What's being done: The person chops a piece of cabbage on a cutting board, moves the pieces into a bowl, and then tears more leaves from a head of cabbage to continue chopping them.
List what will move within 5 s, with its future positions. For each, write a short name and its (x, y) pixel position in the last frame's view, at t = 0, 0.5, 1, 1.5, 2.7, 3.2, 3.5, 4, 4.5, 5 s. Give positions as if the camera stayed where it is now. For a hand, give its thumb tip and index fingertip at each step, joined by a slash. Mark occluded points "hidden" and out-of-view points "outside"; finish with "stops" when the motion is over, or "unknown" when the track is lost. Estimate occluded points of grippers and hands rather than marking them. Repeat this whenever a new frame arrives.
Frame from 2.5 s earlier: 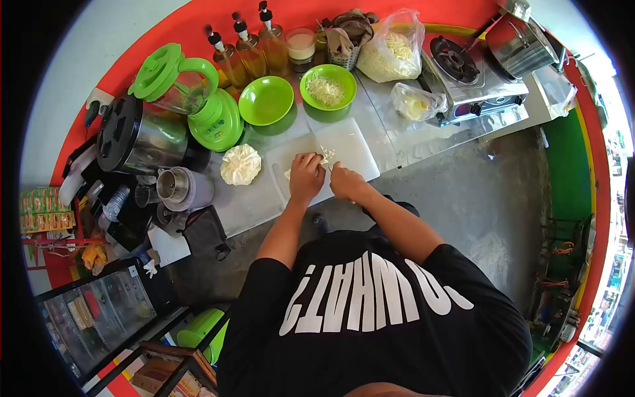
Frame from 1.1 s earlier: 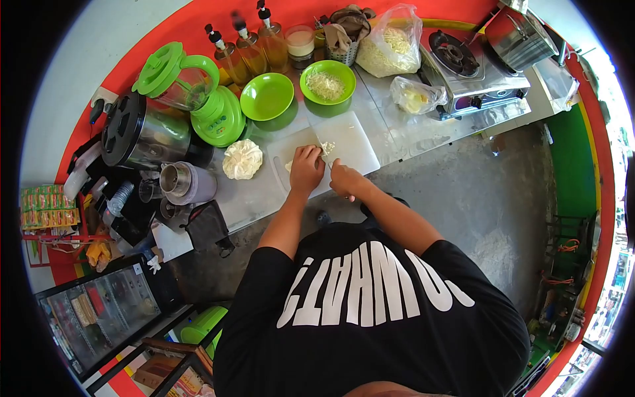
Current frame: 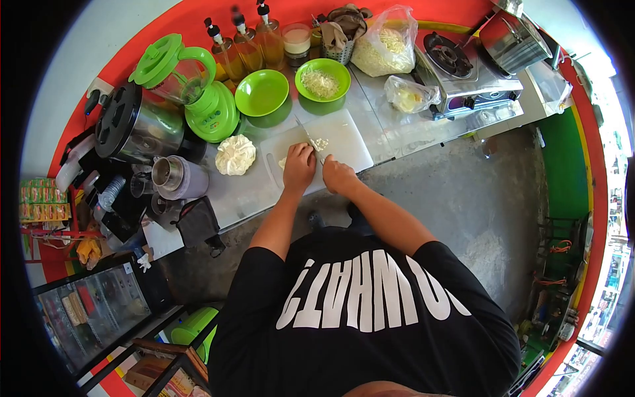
kitchen knife: (311, 141) (312, 145) (327, 144) (323, 151) (318, 141) (317, 147) (316, 141) (314, 143) (316, 147) (315, 150)
right hand: (331, 175)/(333, 167) (328, 176)/(333, 169) (336, 175)/(346, 172) (338, 180)/(348, 177) (338, 179)/(341, 169) (336, 185)/(338, 172) (336, 177)/(338, 166) (333, 176)/(336, 167) (334, 178)/(337, 171) (335, 181)/(338, 174)

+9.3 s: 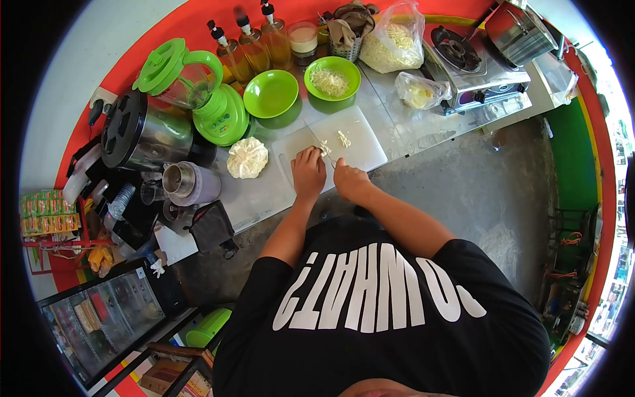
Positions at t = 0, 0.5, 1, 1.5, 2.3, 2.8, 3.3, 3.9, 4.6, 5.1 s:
right hand: (343, 183)/(345, 170) (347, 195)/(348, 171) (346, 189)/(346, 171) (343, 186)/(342, 166) (347, 188)/(344, 170) (345, 168)/(355, 166) (349, 173)/(355, 168) (356, 180)/(359, 175) (350, 177)/(351, 169) (345, 176)/(347, 169)

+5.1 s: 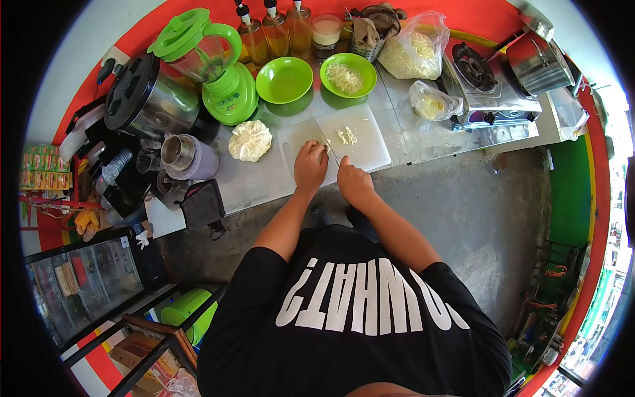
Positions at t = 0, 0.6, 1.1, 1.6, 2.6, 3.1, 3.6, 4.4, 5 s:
kitchen knife: (328, 143) (327, 144) (327, 147) (346, 142) (334, 144) (334, 144) (323, 135) (328, 141) (327, 139)
left hand: (325, 153)/(324, 149) (325, 152)/(324, 149) (326, 152)/(324, 148) (324, 150)/(326, 144) (327, 169)/(328, 145) (329, 169)/(328, 145) (326, 173)/(328, 148) stops
right hand: (345, 174)/(349, 168) (345, 180)/(348, 171) (342, 178)/(345, 171) (363, 180)/(367, 168) (361, 169)/(360, 162) (361, 172)/(358, 160) (353, 167)/(351, 154) (353, 171)/(352, 157) (357, 176)/(356, 156)

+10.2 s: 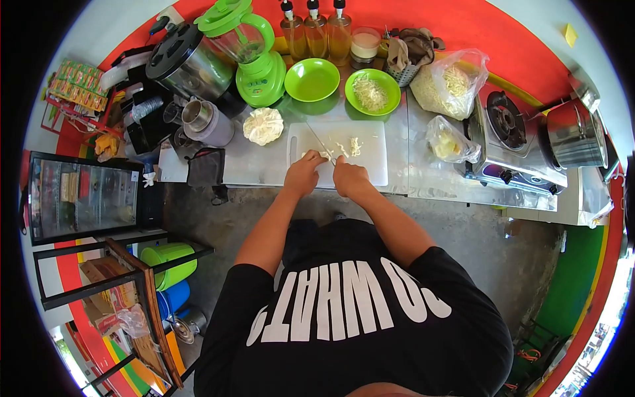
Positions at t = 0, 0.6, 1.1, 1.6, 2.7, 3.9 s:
kitchen knife: (321, 144) (322, 148) (321, 149) (321, 148) (340, 152) (327, 149)
right hand: (343, 187)/(345, 169) (341, 187)/(343, 170) (339, 186)/(342, 168) (339, 185)/(342, 168) (352, 186)/(362, 180) (345, 184)/(349, 175)

